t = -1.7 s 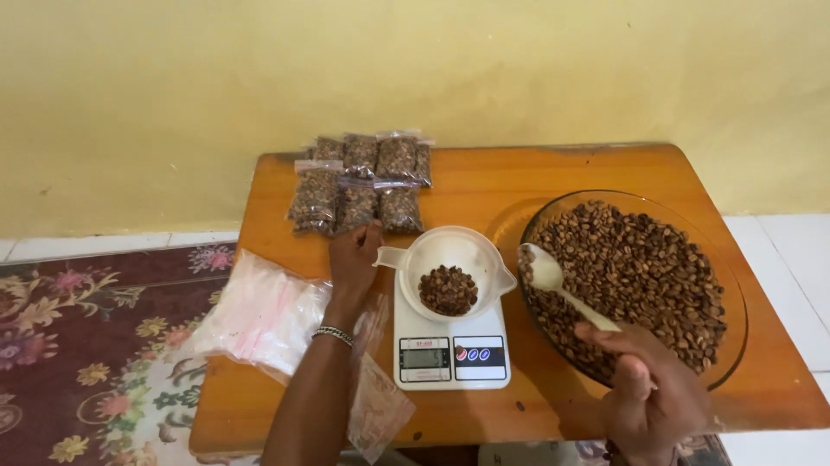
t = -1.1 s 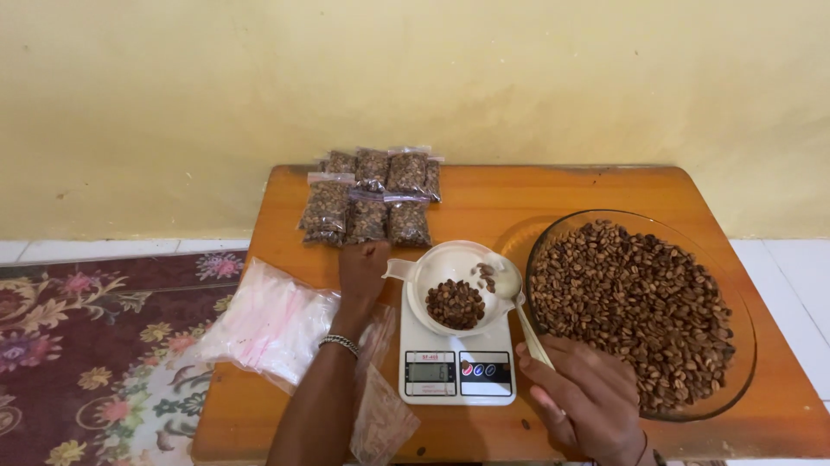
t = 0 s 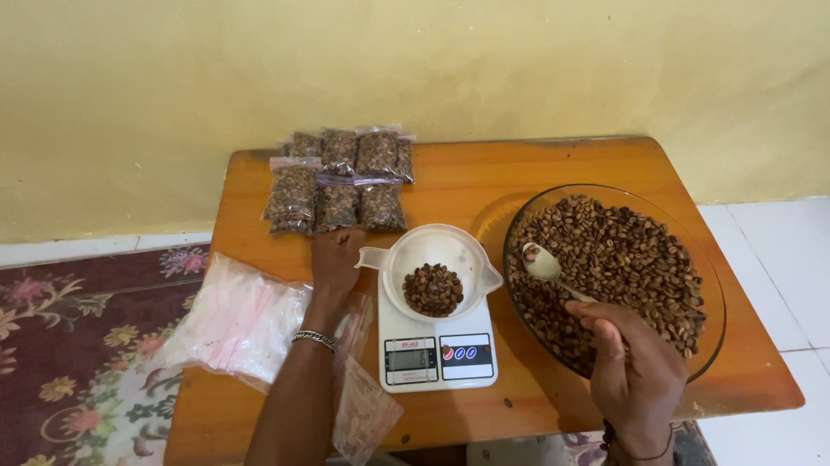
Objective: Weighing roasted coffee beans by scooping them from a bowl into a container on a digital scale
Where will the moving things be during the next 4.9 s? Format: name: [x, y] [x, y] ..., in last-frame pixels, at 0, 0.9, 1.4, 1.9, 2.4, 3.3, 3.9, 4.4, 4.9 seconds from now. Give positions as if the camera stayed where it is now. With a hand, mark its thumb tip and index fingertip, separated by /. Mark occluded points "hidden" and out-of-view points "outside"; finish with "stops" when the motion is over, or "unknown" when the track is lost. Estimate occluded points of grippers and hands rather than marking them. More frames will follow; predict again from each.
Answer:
metal spoon: [565, 286] [579, 312] [547, 292] [562, 299] [516, 304] [549, 301] [556, 300] [567, 300] [566, 301]
right hand: [601, 321]/[582, 311] [620, 355]/[600, 339] [542, 320]/[548, 292] [581, 322]/[573, 307] [529, 360]/[525, 342] [562, 331]/[549, 319] [570, 327]/[557, 316] [581, 320]/[569, 310] [597, 325]/[580, 314]

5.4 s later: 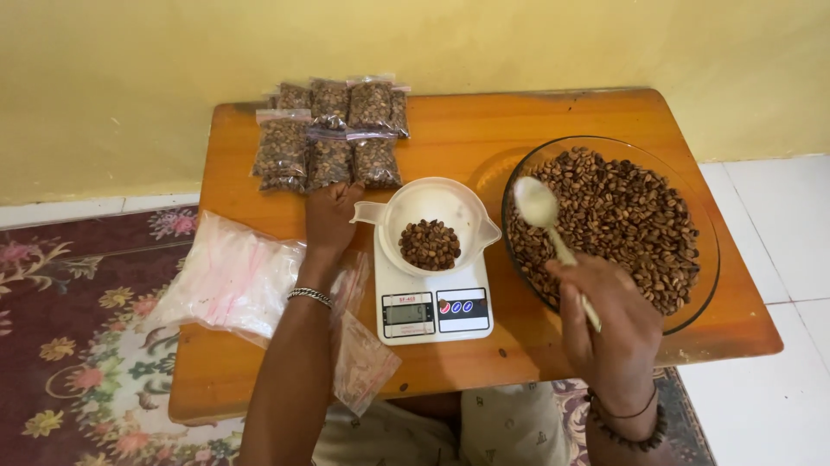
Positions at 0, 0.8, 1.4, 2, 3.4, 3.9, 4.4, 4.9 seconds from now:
metal spoon: [558, 243] [557, 255] [570, 250] [577, 242] [580, 270] [549, 253] [562, 255] [540, 256]
right hand: [565, 282]/[556, 270] [582, 276]/[564, 267] [600, 282]/[584, 268] [577, 263]/[572, 252] [604, 285]/[594, 282] [555, 275]/[551, 258] [586, 273]/[572, 261] [566, 294]/[546, 279]

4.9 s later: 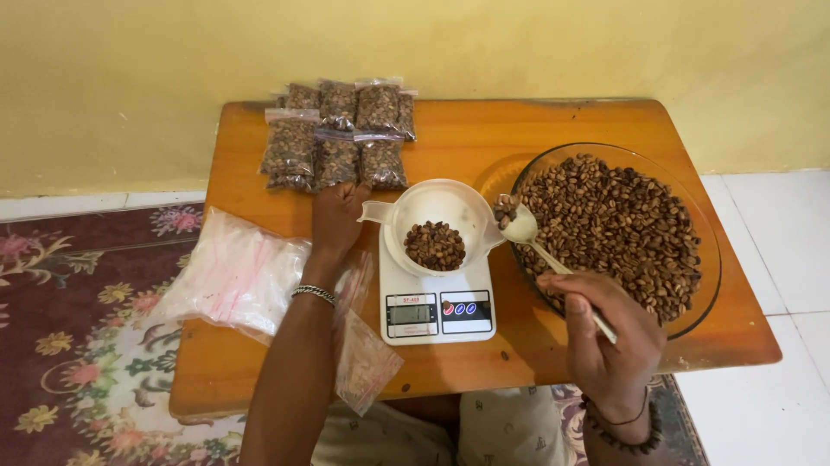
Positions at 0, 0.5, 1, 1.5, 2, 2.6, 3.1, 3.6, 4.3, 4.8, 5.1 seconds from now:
metal spoon: [547, 258] [521, 257] [511, 262] [573, 243] [572, 244] [552, 248] [575, 242] [510, 258] [553, 249] [570, 240] [520, 256]
right hand: [573, 296]/[552, 281] [539, 300]/[524, 287] [527, 312]/[513, 298] [579, 268]/[565, 256] [600, 272]/[578, 257] [564, 275]/[550, 259] [604, 270]/[585, 254] [520, 309]/[511, 292] [565, 276]/[556, 250] [594, 272]/[577, 250] [541, 302]/[523, 279]

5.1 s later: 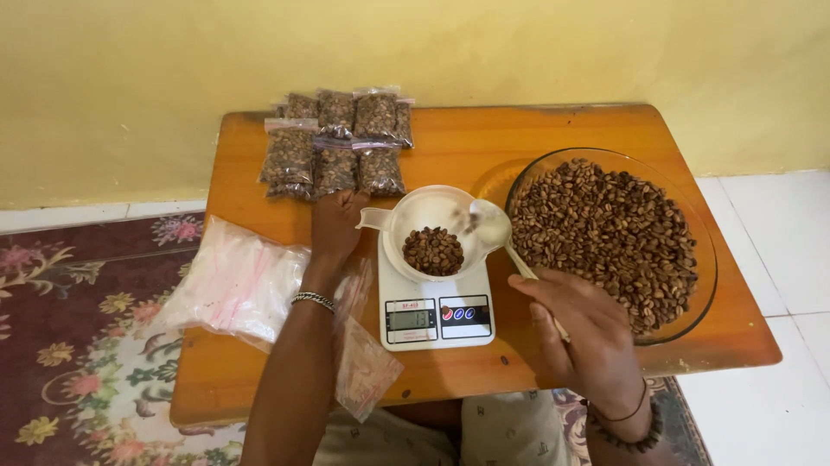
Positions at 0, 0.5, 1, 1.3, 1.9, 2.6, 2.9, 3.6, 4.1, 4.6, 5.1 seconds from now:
metal spoon: [516, 260] [565, 287] [546, 266] [563, 270] [572, 265] [567, 266] [557, 264] [540, 271] [544, 265] [551, 263] [550, 260]
right hand: [538, 305]/[519, 282] [598, 291]/[584, 287] [562, 280]/[551, 269] [586, 280]/[564, 276] [595, 279]/[575, 272] [587, 275]/[565, 274] [577, 280]/[557, 274] [558, 313]/[543, 300] [551, 292]/[542, 280] [569, 284]/[550, 276] [567, 295]/[554, 286]

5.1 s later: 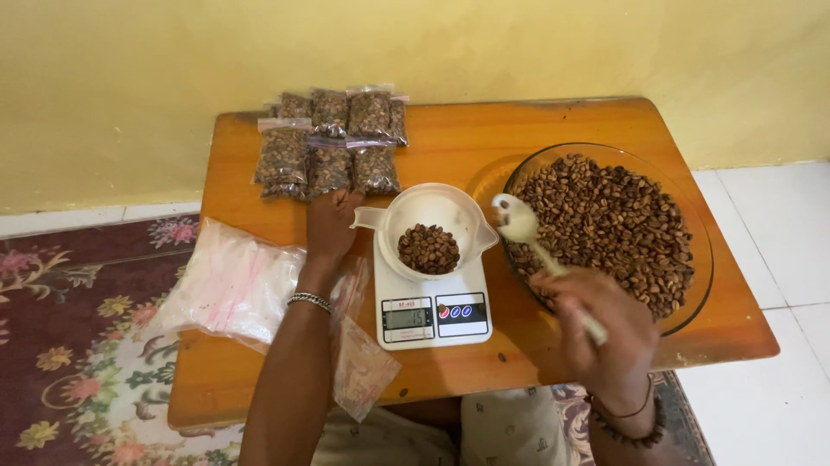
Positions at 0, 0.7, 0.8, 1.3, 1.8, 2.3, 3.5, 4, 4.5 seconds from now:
metal spoon: [543, 256] [565, 242] [549, 254] [563, 254] [541, 255] [505, 260] [547, 266] [569, 269] [517, 275]
right hand: [561, 291]/[548, 283] [557, 270]/[548, 258] [554, 288]/[541, 265] [585, 279]/[564, 264] [561, 292]/[544, 275] [523, 296]/[504, 282] [555, 283]/[547, 273] [590, 284]/[571, 278] [526, 306]/[516, 297]

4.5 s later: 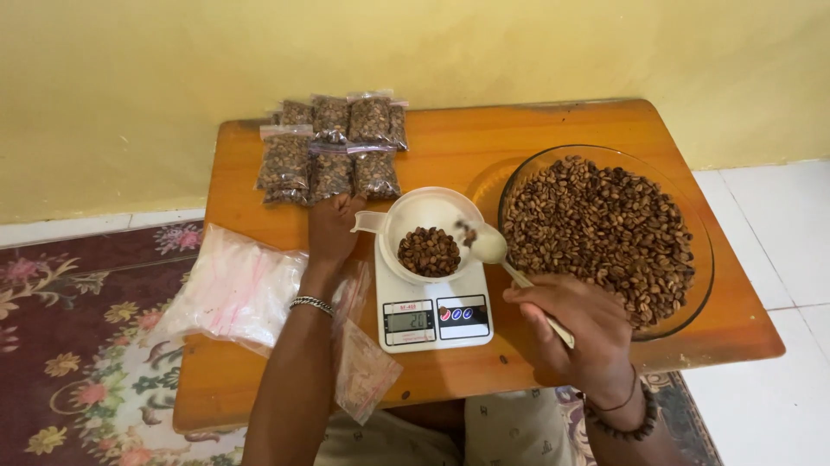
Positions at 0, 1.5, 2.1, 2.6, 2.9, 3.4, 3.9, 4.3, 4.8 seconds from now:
metal spoon: [515, 276] [531, 263] [564, 252] [552, 256] [556, 254] [564, 253] [537, 262] [550, 256] [548, 268]
right hand: [524, 306]/[514, 298] [550, 300]/[534, 287] [561, 264]/[555, 258] [571, 266]/[552, 259] [575, 265]/[561, 256] [585, 264]/[568, 258] [554, 298]/[539, 287] [556, 282]/[543, 274] [549, 282]/[536, 281]

